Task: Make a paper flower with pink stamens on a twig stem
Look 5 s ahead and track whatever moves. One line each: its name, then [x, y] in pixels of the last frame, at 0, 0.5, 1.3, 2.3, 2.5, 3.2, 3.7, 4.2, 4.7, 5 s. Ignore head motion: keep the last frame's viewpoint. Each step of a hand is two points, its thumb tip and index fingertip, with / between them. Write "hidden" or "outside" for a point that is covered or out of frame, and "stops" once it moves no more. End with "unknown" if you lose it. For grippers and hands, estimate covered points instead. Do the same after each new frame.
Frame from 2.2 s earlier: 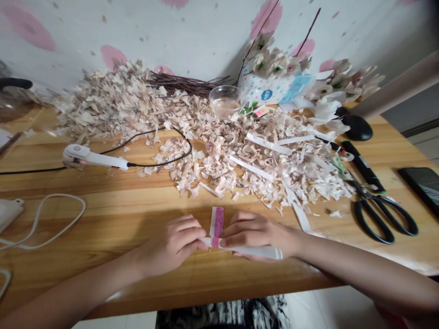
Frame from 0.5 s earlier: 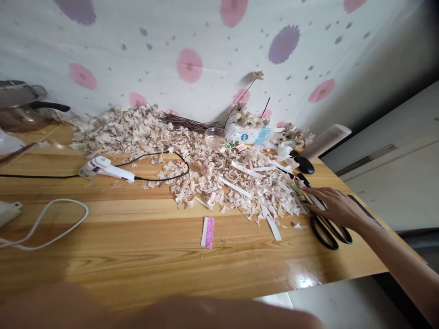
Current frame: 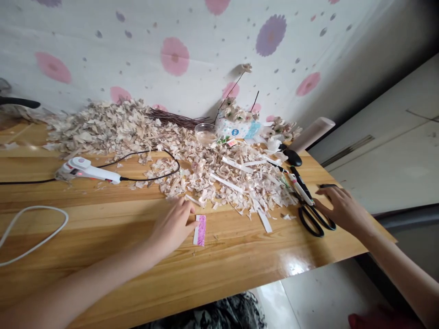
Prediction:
pink and white paper strip: [200, 230] [200, 229] [206, 227] [219, 209] [219, 212] [220, 231] [215, 225] [207, 211] [201, 199] [200, 202]
black scissors: [309, 210] [309, 211] [344, 231] [244, 188] [242, 190] [230, 216] [229, 214] [239, 198] [230, 218] [229, 220]
left hand: [196, 221]/[194, 218] [199, 219]/[198, 214] [205, 223]/[210, 226] [210, 212]/[213, 199] [218, 212]/[217, 206] [211, 226]/[212, 212] [213, 222]/[212, 217] [206, 202]/[204, 212] [203, 194]/[197, 207] [203, 198]/[199, 210]
right hand: [311, 201]/[313, 195] [311, 210]/[313, 205] [324, 221]/[330, 234] [224, 198]/[232, 197] [223, 198]/[230, 199] [229, 221]/[231, 216] [224, 221]/[231, 217] [235, 202]/[226, 208] [244, 230]/[218, 239] [246, 231]/[219, 244]

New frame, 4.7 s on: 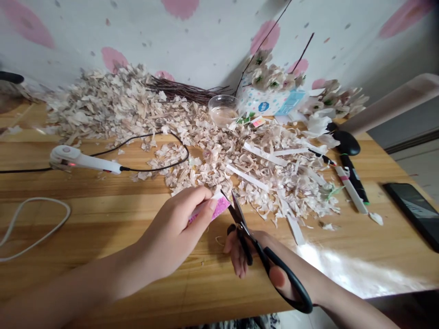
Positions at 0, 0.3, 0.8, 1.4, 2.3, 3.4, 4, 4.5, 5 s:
pink and white paper strip: [213, 207] [211, 210] [211, 211] [210, 211] [212, 213] [212, 217] [212, 217] [211, 219] [210, 221]
black scissors: [254, 244] [252, 246] [250, 248] [250, 248] [250, 252] [250, 252] stops
left hand: [214, 202]/[206, 219] [215, 206]/[208, 222] [215, 206]/[205, 221] [215, 205]/[209, 220] [214, 208]/[208, 223] [216, 211]/[209, 228] [216, 212]/[208, 229] [217, 215]/[206, 231] [216, 214]/[203, 232]
right hand: [283, 284]/[233, 261] [286, 289]/[235, 268] [286, 292]/[237, 268] [279, 284]/[241, 271] [285, 307]/[236, 274] [293, 308]/[247, 272] [288, 316]/[245, 267] [285, 325]/[243, 270] [274, 318]/[247, 271]

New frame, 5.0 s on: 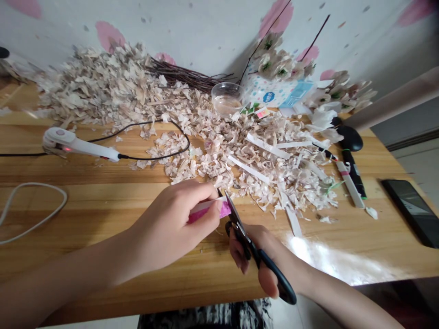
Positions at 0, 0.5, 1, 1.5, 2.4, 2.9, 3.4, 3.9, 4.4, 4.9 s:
pink and white paper strip: [211, 209] [210, 207] [208, 203] [209, 204] [209, 204] [208, 204] [211, 209] [209, 203] [209, 199] [235, 234]
black scissors: [248, 242] [247, 240] [249, 246] [247, 244] [247, 241] [244, 239] [250, 250] [248, 247] [252, 242] [271, 220]
left hand: [218, 203]/[204, 220] [219, 203]/[206, 220] [212, 196]/[206, 212] [215, 196]/[210, 212] [216, 196]/[211, 213] [217, 196]/[212, 213] [221, 202]/[209, 222] [217, 198]/[207, 216] [216, 192]/[199, 214] [236, 228]/[217, 241]
right hand: [274, 302]/[246, 258] [274, 297]/[247, 258] [286, 312]/[237, 260] [285, 310]/[237, 263] [276, 297]/[244, 263] [269, 285]/[242, 265] [259, 264]/[235, 264] [281, 308]/[235, 259] [283, 289]/[236, 259] [243, 228]/[245, 226]

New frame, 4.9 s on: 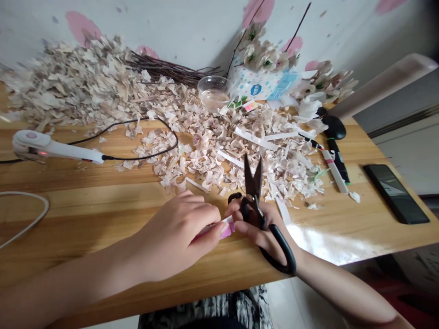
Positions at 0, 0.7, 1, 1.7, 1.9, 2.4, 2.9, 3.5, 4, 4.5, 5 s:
pink and white paper strip: [224, 228] [204, 206] [187, 184] [200, 206] [201, 207] [201, 206] [201, 206] [202, 206] [201, 205] [200, 205] [202, 200]
black scissors: [258, 212] [267, 215] [246, 234] [239, 239] [239, 239] [239, 239] [239, 239] [239, 239] [237, 237] [236, 237] [239, 242]
left hand: [224, 222]/[206, 237] [207, 200]/[198, 217] [192, 181]/[189, 194] [208, 200]/[192, 221] [209, 201]/[193, 220] [209, 200]/[195, 220] [209, 200]/[194, 219] [208, 201]/[193, 220] [211, 200]/[194, 219] [211, 200]/[196, 219] [208, 196]/[196, 215]
right hand: [230, 222]/[233, 219] [293, 238]/[230, 222] [281, 262]/[227, 258] [266, 263]/[222, 261] [266, 263]/[221, 262] [271, 267]/[219, 260] [278, 266]/[229, 265] [275, 271]/[234, 262] [264, 267]/[237, 262] [265, 276]/[236, 262] [279, 286]/[225, 258]

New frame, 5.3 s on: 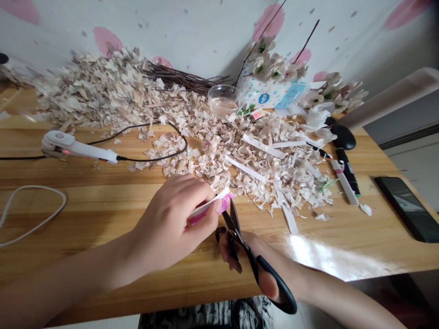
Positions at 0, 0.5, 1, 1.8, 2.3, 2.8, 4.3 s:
pink and white paper strip: [211, 206] [215, 211] [214, 213] [214, 212] [215, 208] [216, 208] [221, 208]
left hand: [216, 200]/[205, 218] [220, 204]/[210, 223] [221, 207]/[211, 226] [219, 207]/[209, 226] [221, 207]/[203, 225] [216, 204]/[202, 225] [215, 206]/[205, 228]
right hand: [284, 299]/[234, 265] [279, 293]/[235, 266] [282, 297]/[240, 268] [269, 295]/[245, 269] [263, 285]/[245, 266] [262, 281]/[245, 263] [285, 302]/[243, 270]

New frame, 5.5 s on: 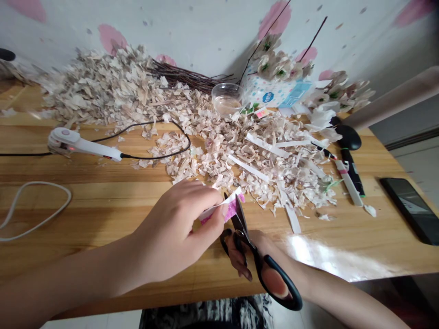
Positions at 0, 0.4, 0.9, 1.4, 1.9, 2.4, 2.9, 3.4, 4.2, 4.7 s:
pink and white paper strip: [224, 207] [223, 206] [221, 207] [223, 201] [221, 201] [219, 201] [216, 200] [217, 199] [220, 194] [221, 193]
black scissors: [251, 246] [249, 245] [247, 243] [252, 247] [249, 247] [248, 246] [246, 245] [246, 244] [246, 238] [247, 238]
left hand: [222, 204]/[210, 227] [223, 204]/[207, 227] [222, 205]/[204, 227] [219, 200]/[205, 223] [219, 199]/[208, 220] [219, 201]/[208, 220] [218, 199]/[203, 218] [221, 198]/[205, 218] [217, 195]/[211, 209] [215, 195]/[207, 212]
right hand: [272, 291]/[242, 265] [276, 295]/[248, 268] [263, 292]/[249, 267] [276, 292]/[242, 266] [286, 299]/[244, 267] [277, 291]/[247, 267] [264, 281]/[246, 264] [263, 277]/[247, 262] [253, 260]/[246, 257] [254, 263]/[247, 258]

